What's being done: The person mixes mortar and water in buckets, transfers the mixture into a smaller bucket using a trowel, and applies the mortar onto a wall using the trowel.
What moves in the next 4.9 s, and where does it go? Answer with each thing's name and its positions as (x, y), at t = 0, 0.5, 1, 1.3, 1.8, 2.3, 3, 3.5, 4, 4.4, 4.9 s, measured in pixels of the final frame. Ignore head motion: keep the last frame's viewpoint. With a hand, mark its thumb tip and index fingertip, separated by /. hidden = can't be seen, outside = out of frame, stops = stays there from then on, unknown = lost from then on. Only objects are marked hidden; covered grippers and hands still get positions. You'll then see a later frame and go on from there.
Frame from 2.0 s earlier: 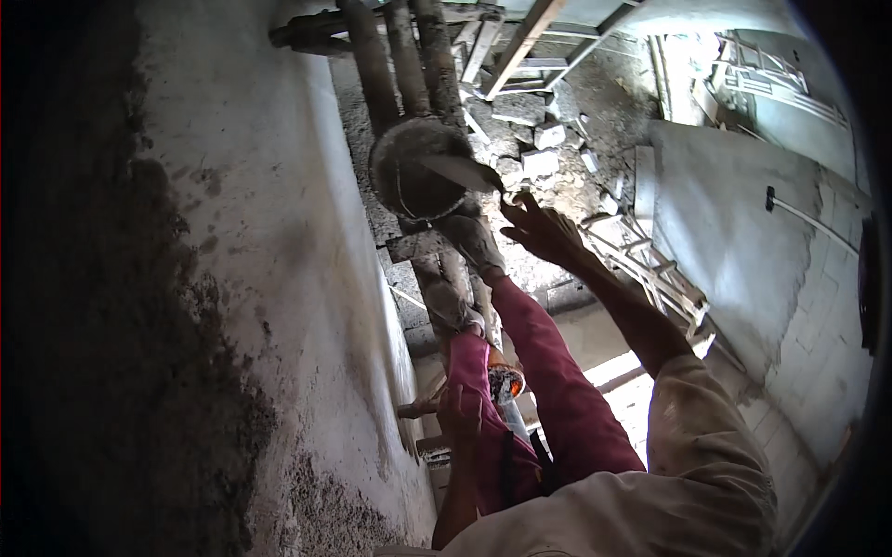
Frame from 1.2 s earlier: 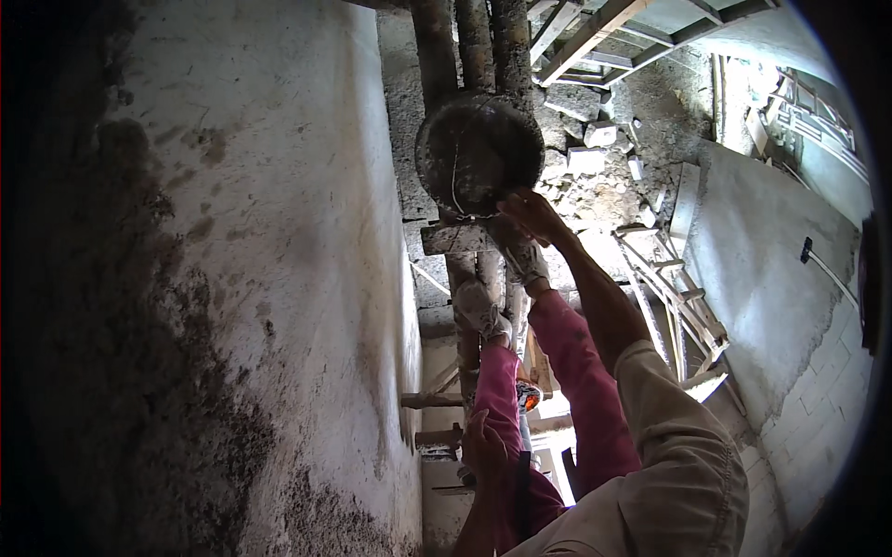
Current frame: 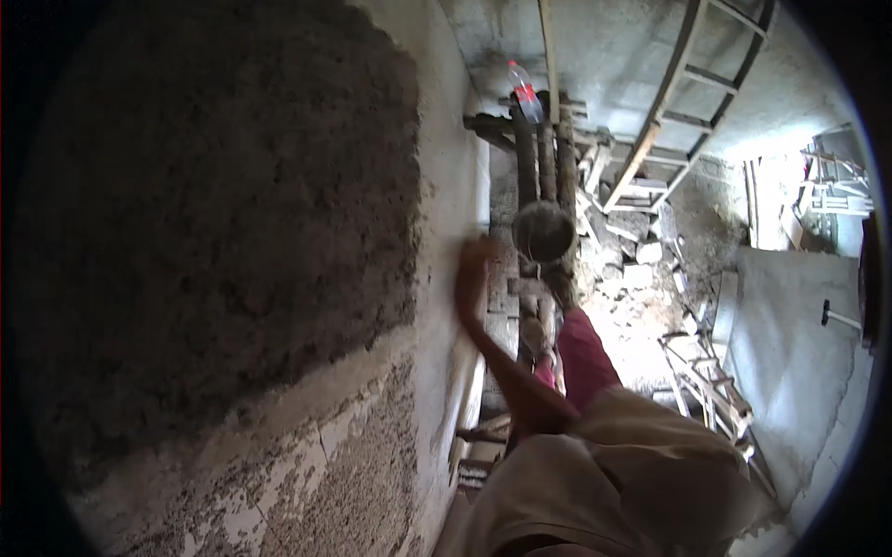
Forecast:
pointed steel trowel with wooden handle: (481, 230) (494, 254) (570, 221) (564, 242) (558, 246) (633, 232) (166, 415) (428, 193) (365, 208) (388, 143) (367, 204)
left hand: (478, 468)/(462, 458) (497, 382)/(481, 377) (535, 240)/(506, 238) (552, 241)/(527, 234) (528, 248)/(504, 243) (492, 421)/(478, 418) (464, 442)/(459, 436) (467, 462)/(468, 456) (474, 443)/(476, 436) (471, 437)/(471, 426) (481, 437)/(479, 432)
right hand: (498, 246)/(504, 225) (516, 322)/(509, 311) (584, 234)/(583, 227) (574, 250)/(576, 248) (570, 258)/(571, 260) (636, 277)/(625, 277) (217, 468)/(208, 437) (452, 240)/(453, 247) (398, 232)/(392, 248) (400, 170)/(390, 196) (383, 236)/(371, 261)

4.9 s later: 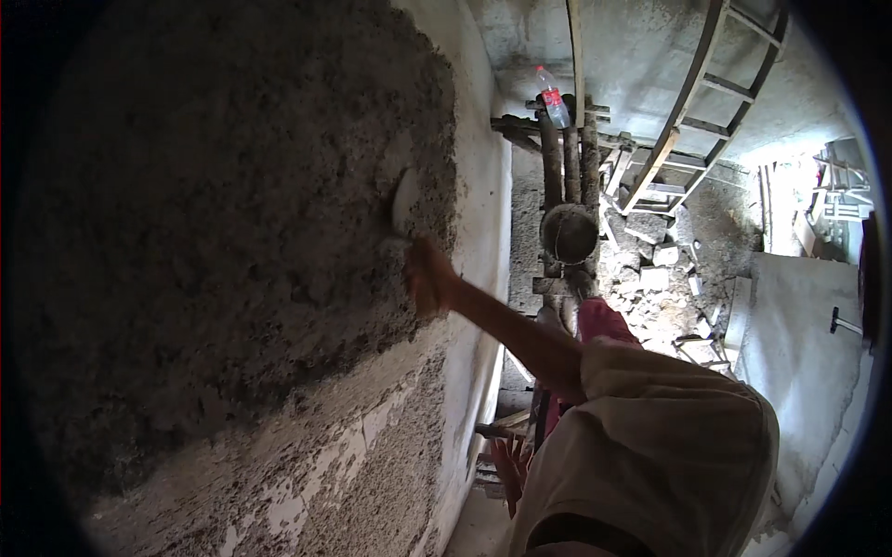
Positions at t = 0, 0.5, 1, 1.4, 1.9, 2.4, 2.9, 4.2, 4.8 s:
pointed steel trowel with wooden handle: (406, 210) (574, 249) (579, 218) (578, 248) (575, 250) (681, 234) (368, 371) (607, 268) (611, 269)
left hand: (505, 433)/(501, 429) (517, 328)/(496, 322) (558, 246)/(532, 245) (563, 250)/(546, 247) (536, 291)/(506, 281) (526, 436)/(510, 430) (499, 455)/(485, 455) (545, 239)/(529, 239) (547, 254)/(535, 239)
right hand: (421, 241)/(408, 264) (590, 289)/(593, 283) (592, 236)/(590, 227) (584, 259)/(582, 255) (595, 268)/(596, 272) (668, 287)/(659, 288) (381, 411)/(382, 397) (601, 292)/(610, 288) (610, 297)/(616, 290)

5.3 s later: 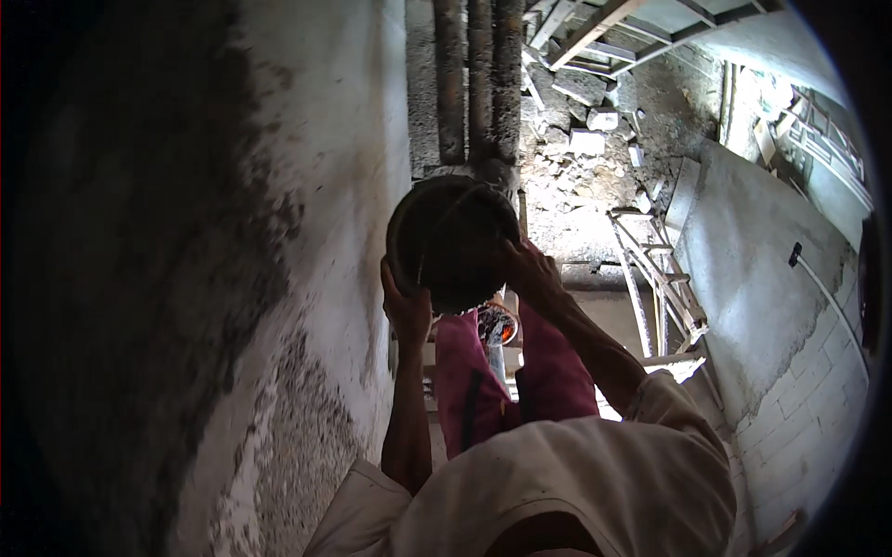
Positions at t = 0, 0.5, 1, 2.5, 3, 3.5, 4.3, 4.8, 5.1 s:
pointed steel trowel with wooden handle: (485, 251) (433, 369) (601, 349) (392, 445) (385, 524) (385, 499) (424, 517) outside outside
small black mortar bucket with wire handle: (453, 244) (403, 380) (375, 386) (360, 444) (358, 455) (373, 472) (354, 465) (359, 478) (358, 470)
left hand: (419, 286)/(384, 258) (391, 392)/(346, 364) (376, 406)/(348, 387) (362, 441)/(328, 412) (365, 457)/(332, 437) (375, 470)/(344, 449) (353, 450)/(317, 422) (364, 469)/(329, 450) (368, 473)/(333, 454)
right hand: (504, 264)/(505, 250) (487, 402)/(485, 394) (539, 417)/(555, 397) (456, 470)/(453, 465) (328, 534)/(337, 512) (429, 514)/(414, 508) (476, 537)/(470, 525) outside outside

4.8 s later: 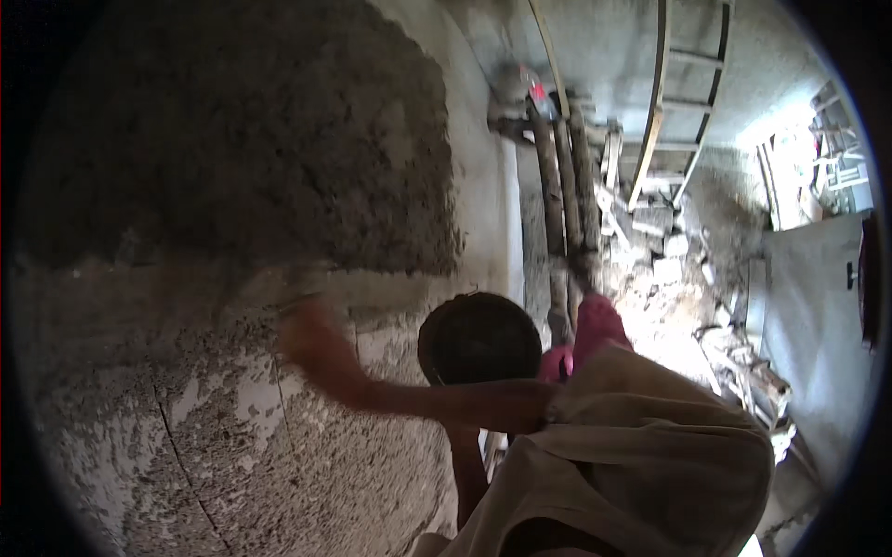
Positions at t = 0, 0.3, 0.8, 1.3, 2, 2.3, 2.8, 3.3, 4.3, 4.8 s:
pointed steel trowel with wooden handle: (258, 285) (366, 307) (538, 307) (539, 319) (504, 213) (374, 178) (526, 314) (520, 287) (422, 290) (532, 315)
small black mortar bucket with wire handle: (479, 345) (485, 336) (510, 303) (528, 302) (474, 332) (491, 341) (507, 307) (510, 291) (482, 329) (514, 304)
left hand: (471, 390)/(446, 370) (472, 396)/(447, 378) (483, 342)/(448, 314) (493, 330)/(476, 300) (461, 368)/(437, 352) (465, 388)/(444, 379) (486, 344)/(453, 324) (484, 330)/(461, 304) (470, 370)/(445, 357) (489, 336)/(455, 315)
right hand: (310, 328)/(323, 294) (442, 394)/(429, 371) (556, 324)/(555, 317) (565, 338)/(564, 343) (478, 231)/(493, 223) (380, 297)/(391, 256) (546, 336)/(545, 324) (560, 314)/(557, 321) (491, 357)/(473, 342) (550, 332)/(547, 324)

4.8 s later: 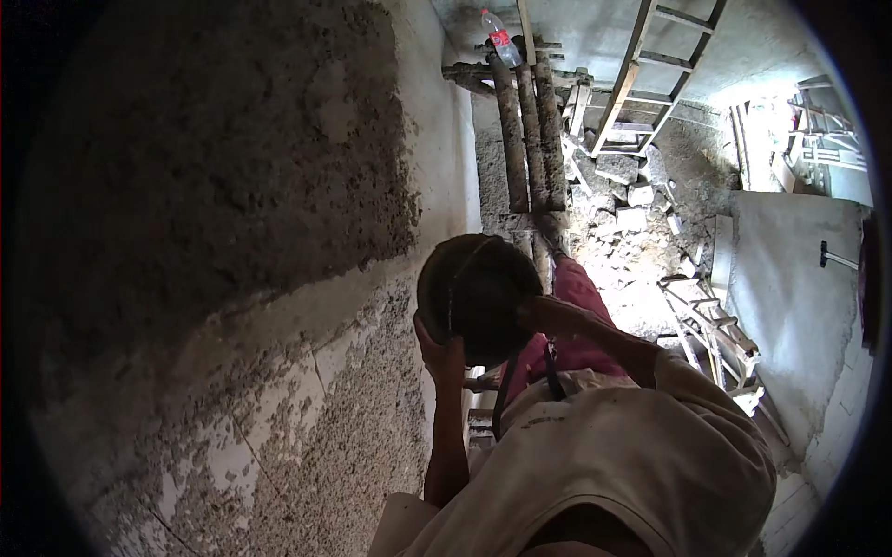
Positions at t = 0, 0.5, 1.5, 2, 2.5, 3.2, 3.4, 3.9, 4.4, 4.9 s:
pointed steel trowel with wooden handle: (499, 306) (499, 246) (499, 254) (520, 251) (505, 266) (355, 153) (308, 171) (495, 195) (530, 241) (500, 287)
small black mortar bucket with wire handle: (479, 299) (480, 261) (475, 295) (491, 235) (490, 256) (457, 316) (464, 331) (475, 260) (502, 236) (490, 274)
left hand: (455, 339)/(416, 316) (463, 298)/(440, 280) (458, 327)/(430, 316) (464, 272)/(427, 240) (460, 287)/(433, 264) (452, 352)/(425, 347) (453, 369)/(433, 369) (459, 308)/(423, 288) (476, 278)/(430, 252) (464, 315)/(434, 290)
right hand: (520, 325)/(516, 315) (546, 279)/(540, 279) (550, 283)/(541, 263) (532, 264)/(535, 262) (550, 287)/(548, 295) (382, 181)/(395, 166) (343, 274)/(344, 230) (544, 241)/(540, 219) (560, 252)/(557, 246) (548, 298)/(544, 312)

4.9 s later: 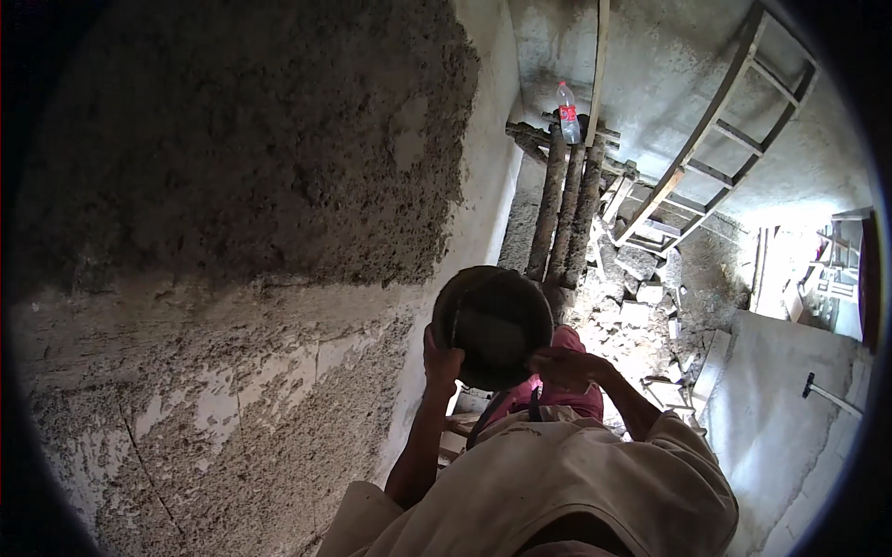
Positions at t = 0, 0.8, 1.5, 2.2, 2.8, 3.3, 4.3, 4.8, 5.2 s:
pointed steel trowel with wooden handle: (498, 341) (215, 278) (530, 289) (606, 224) (614, 225) (549, 233) (506, 315) (497, 351) (500, 327)
small black mortar bucket with wire handle: (492, 327) (419, 379) (460, 361) (541, 309) (553, 320) (493, 325) (470, 326) (493, 330) (481, 313)
left hand: (458, 355)/(440, 325) (406, 418)/(382, 407) (433, 404)/(418, 385) (454, 300)/(477, 286) (494, 332)/(496, 316) (450, 340)/(444, 335) (442, 342)/(416, 333) (465, 340)/(432, 322) (444, 331)/(432, 328)
right hand: (535, 362)/(528, 373) (272, 354)/(278, 322) (515, 345)/(518, 342) (609, 304)/(603, 290) (623, 286)/(617, 279) (563, 292)/(566, 279) (535, 330)/(528, 312) (518, 363)/(513, 363) (523, 356)/(525, 363)

